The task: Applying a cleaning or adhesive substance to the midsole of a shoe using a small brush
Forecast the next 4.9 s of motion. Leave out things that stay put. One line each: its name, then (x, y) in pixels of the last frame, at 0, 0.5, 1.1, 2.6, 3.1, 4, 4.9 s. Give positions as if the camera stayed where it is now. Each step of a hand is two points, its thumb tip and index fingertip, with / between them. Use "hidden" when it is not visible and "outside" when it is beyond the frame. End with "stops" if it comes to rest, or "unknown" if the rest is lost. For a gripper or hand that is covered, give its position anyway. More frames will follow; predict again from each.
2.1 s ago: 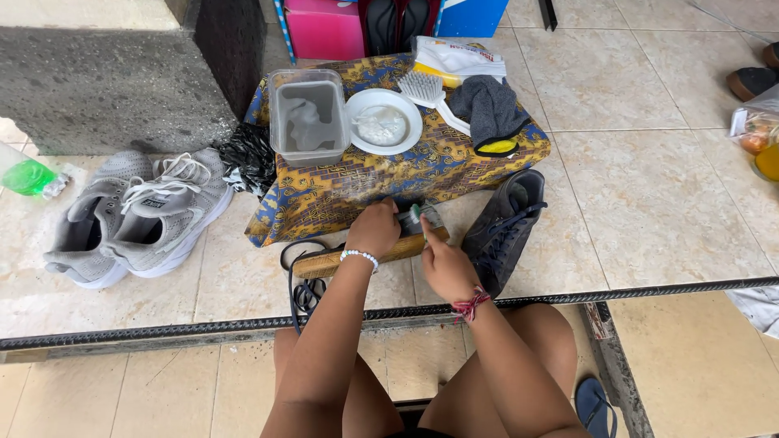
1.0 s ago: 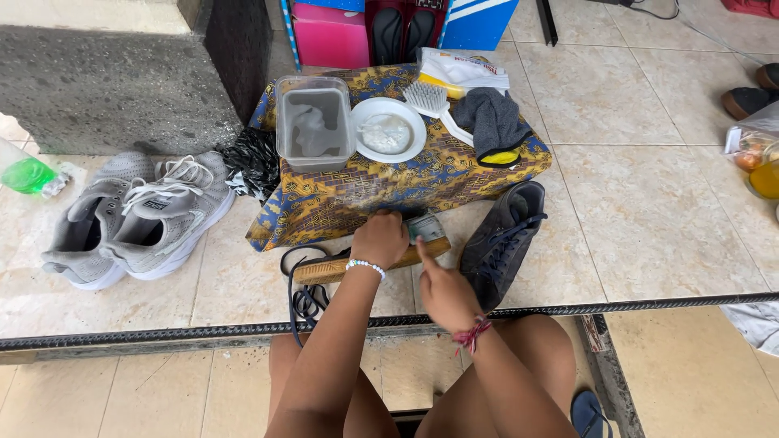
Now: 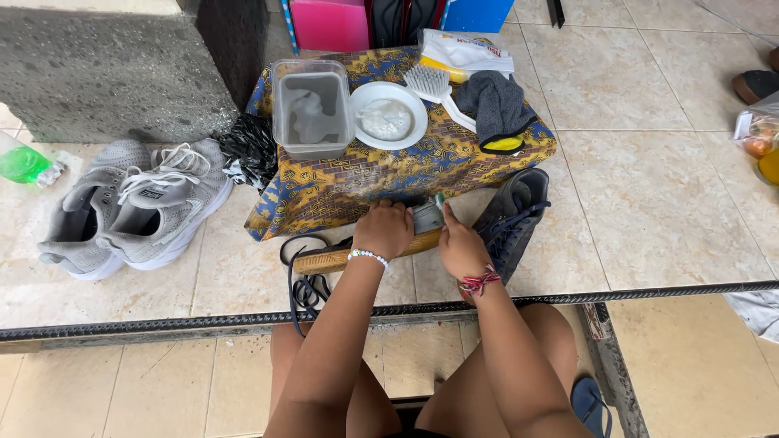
green toothbrush: (444, 211) (437, 215) (419, 226) (411, 219) (409, 213) (410, 219) (426, 240)
left hand: (408, 210)/(399, 215) (408, 208)/(399, 214) (395, 207)/(393, 205) (388, 206)/(386, 208) (390, 205)/(386, 207) (392, 211)/(385, 210) (407, 207)/(390, 213)
right hand: (447, 232)/(443, 203) (440, 242)/(433, 210) (424, 256)/(414, 220) (421, 247)/(406, 218) (420, 242)/(406, 213) (421, 247)/(406, 219) (438, 266)/(425, 235)

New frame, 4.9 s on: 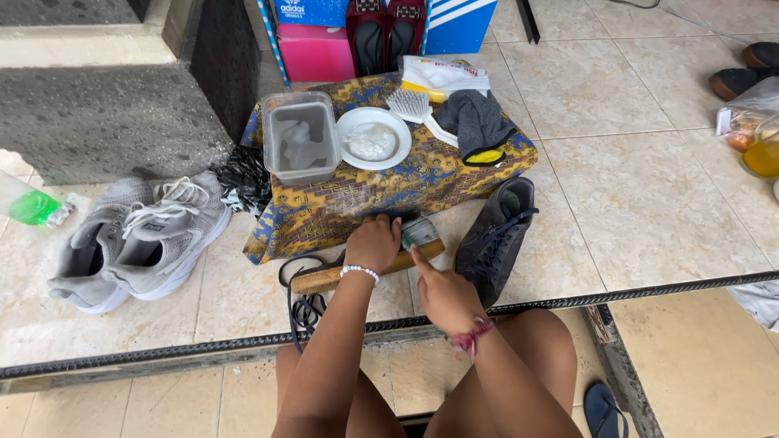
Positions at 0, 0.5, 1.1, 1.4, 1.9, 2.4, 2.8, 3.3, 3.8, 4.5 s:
green toothbrush: (414, 251) (413, 244) (425, 227) (422, 258) (429, 247) (427, 252) (427, 231) (432, 229) (432, 229) (406, 252)
right hand: (427, 274)/(414, 246) (424, 270)/(411, 243) (428, 251)/(423, 220) (433, 284)/(421, 252) (439, 278)/(428, 243) (436, 279)/(426, 247) (433, 261)/(428, 230) (436, 254)/(431, 226) (436, 257)/(432, 226) (417, 281)/(406, 248)

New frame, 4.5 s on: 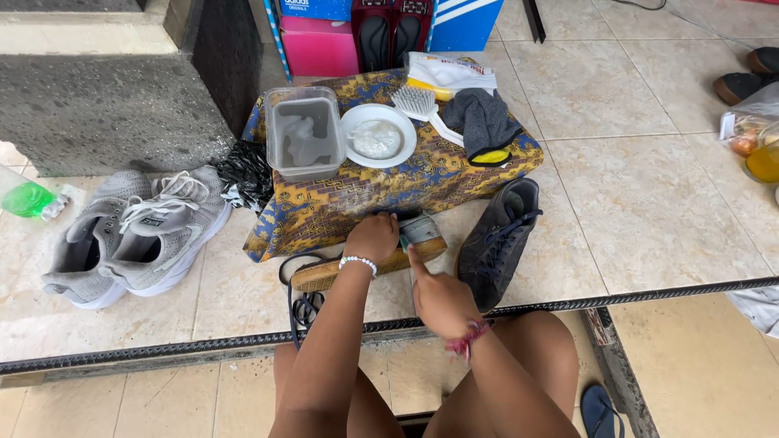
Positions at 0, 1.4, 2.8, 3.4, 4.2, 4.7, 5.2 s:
green toothbrush: (410, 252) (410, 245) (431, 252) (420, 238) (418, 254) (424, 254) (427, 242)
right hand: (421, 282)/(409, 248) (426, 273)/(408, 245) (445, 273)/(429, 254) (426, 259)/(415, 238) (431, 278)/(417, 254) (439, 280)/(422, 252) (436, 270)/(424, 240)

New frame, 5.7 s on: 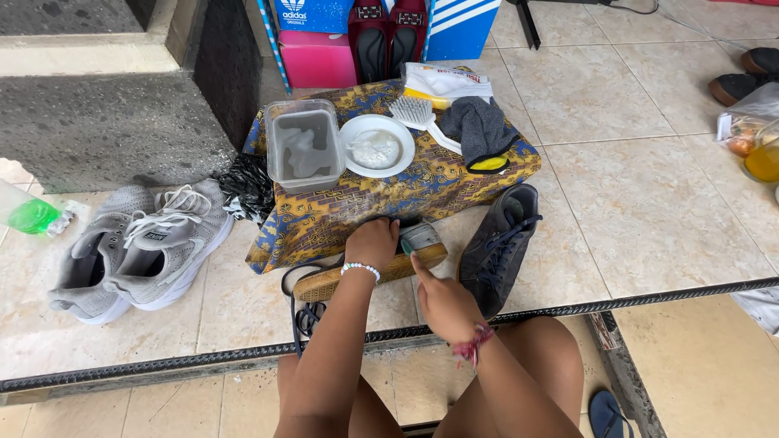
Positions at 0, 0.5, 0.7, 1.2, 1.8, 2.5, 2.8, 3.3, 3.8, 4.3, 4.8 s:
green toothbrush: (413, 257) (420, 259) (414, 239) (414, 240) (407, 238) (419, 261) (408, 242) (410, 241) (430, 235) (434, 235) (413, 236)
right hand: (425, 283)/(412, 254) (433, 287)/(420, 258) (424, 265)/(415, 237) (423, 264)/(413, 236) (416, 265)/(406, 235) (433, 293)/(420, 260) (416, 272)/(408, 242) (418, 268)/(408, 237) (434, 259)/(428, 229) (440, 259)/(432, 230) (422, 261)/(414, 233)

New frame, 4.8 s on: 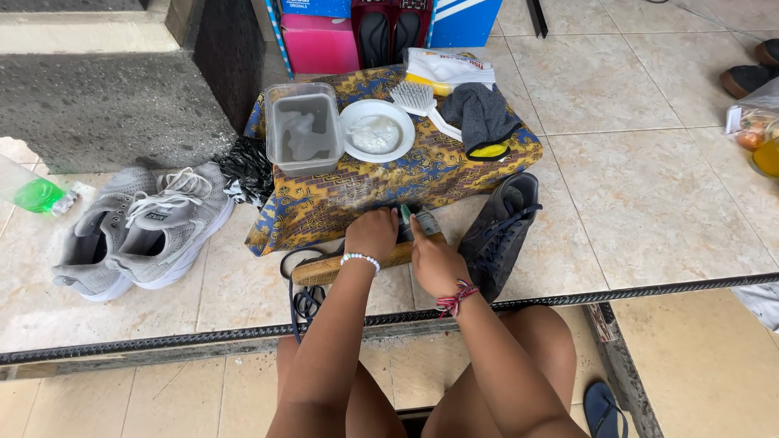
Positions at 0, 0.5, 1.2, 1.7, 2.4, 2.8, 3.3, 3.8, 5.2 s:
green toothbrush: (410, 221) (411, 226) (434, 236) (432, 226) (422, 196) (402, 143) (396, 146) (408, 128) (401, 153)
left hand: (391, 210)/(382, 225) (389, 209)/(381, 225) (391, 207)/(382, 223) (391, 208)/(382, 222) (389, 205)/(382, 217) (391, 204)/(382, 216) (390, 201)/(382, 215) (390, 205)/(377, 206) (392, 203)/(370, 162)
right hand: (419, 246)/(411, 219) (420, 254)/(412, 224) (444, 261)/(436, 232) (439, 250)/(430, 224) (441, 215)/(423, 189) (425, 161)/(410, 144) (415, 160)/(405, 151) (421, 143)/(412, 131) (421, 166)/(410, 157)

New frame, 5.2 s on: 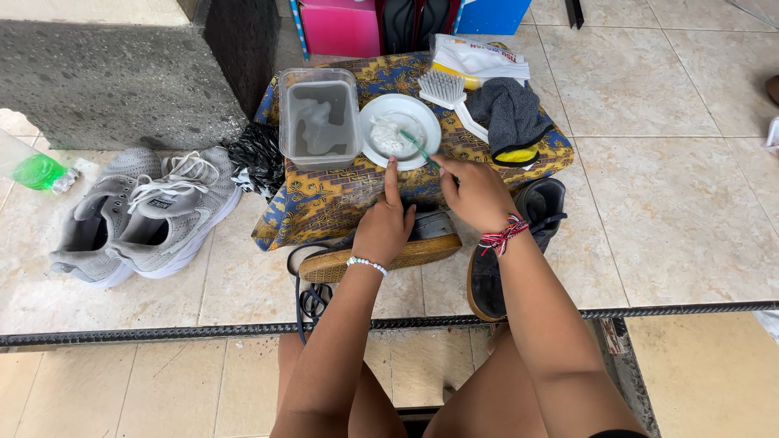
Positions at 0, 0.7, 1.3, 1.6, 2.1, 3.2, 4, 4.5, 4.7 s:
green toothbrush: (425, 153) (443, 166) (466, 227) (458, 240) (453, 236) (426, 228) (456, 234) (454, 243) (460, 228)
left hand: (411, 207)/(390, 161) (410, 206)/(391, 160) (410, 208)/(386, 166) (411, 207)/(390, 166) (411, 206)/(392, 166) (405, 208)/(399, 213) (407, 210)/(402, 216) (407, 206)/(403, 215) (407, 208)/(405, 221)
right hand: (447, 170)/(434, 157) (462, 177)/(447, 163) (498, 251)/(481, 233) (470, 266)/(457, 246) (457, 263)/(444, 242) (434, 262)/(424, 229) (460, 264)/(451, 231) (458, 285)/(452, 244) (464, 254)/(457, 226)

